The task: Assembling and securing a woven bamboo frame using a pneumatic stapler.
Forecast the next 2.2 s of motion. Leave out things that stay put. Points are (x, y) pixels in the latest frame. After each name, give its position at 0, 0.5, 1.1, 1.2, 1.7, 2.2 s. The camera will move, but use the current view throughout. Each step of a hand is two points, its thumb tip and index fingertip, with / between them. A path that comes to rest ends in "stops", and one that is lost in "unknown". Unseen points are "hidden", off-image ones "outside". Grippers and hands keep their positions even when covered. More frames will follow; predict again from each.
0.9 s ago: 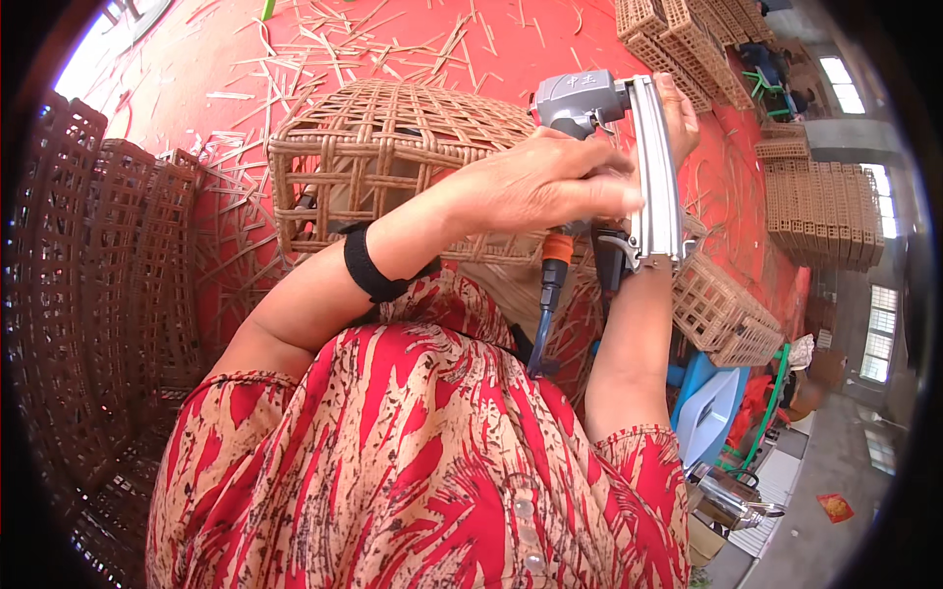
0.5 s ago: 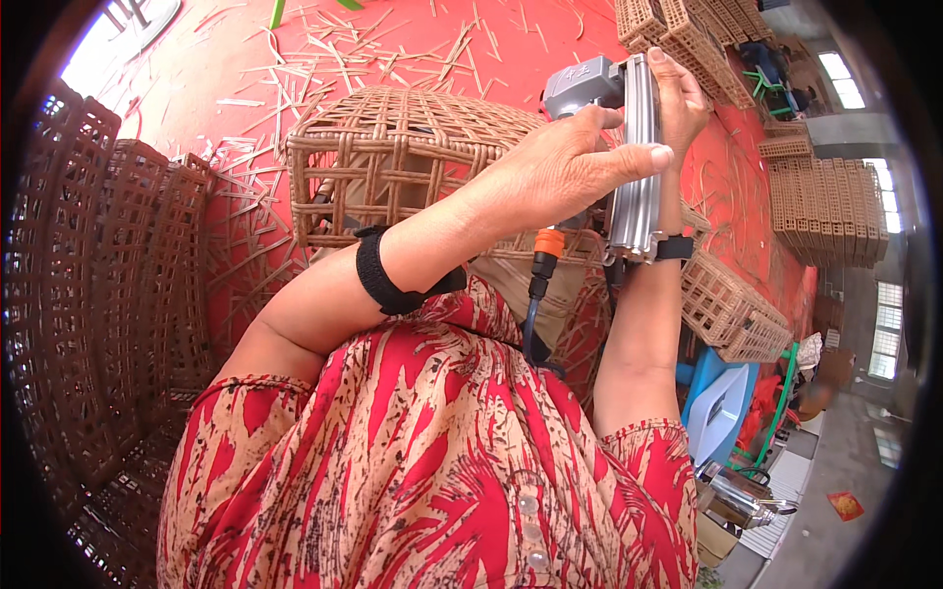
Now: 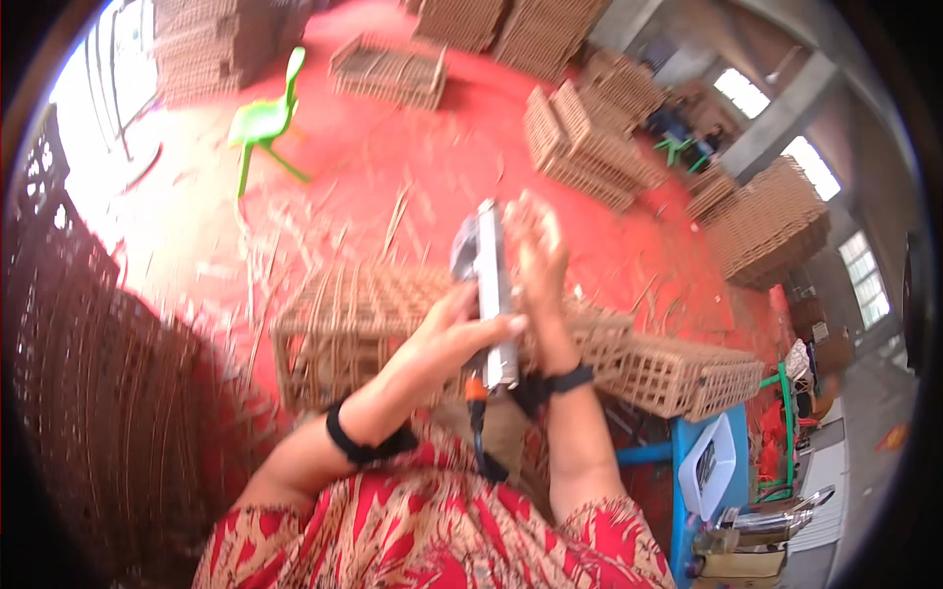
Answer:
gray pneumatic stapler: (488, 292) (481, 288) (600, 344) (620, 357) (677, 486) (671, 497)
left hand: (520, 323)/(516, 297) (503, 335)/(500, 288) (546, 424)/(579, 350) (536, 395)/(565, 325) (456, 343)/(469, 310) (408, 324)/(414, 298)
right hand: (514, 217)/(525, 195) (508, 299)/(512, 279) (604, 371)/(576, 334) (618, 384)/(605, 356) (672, 501)/(678, 490) (664, 514)/(666, 509)

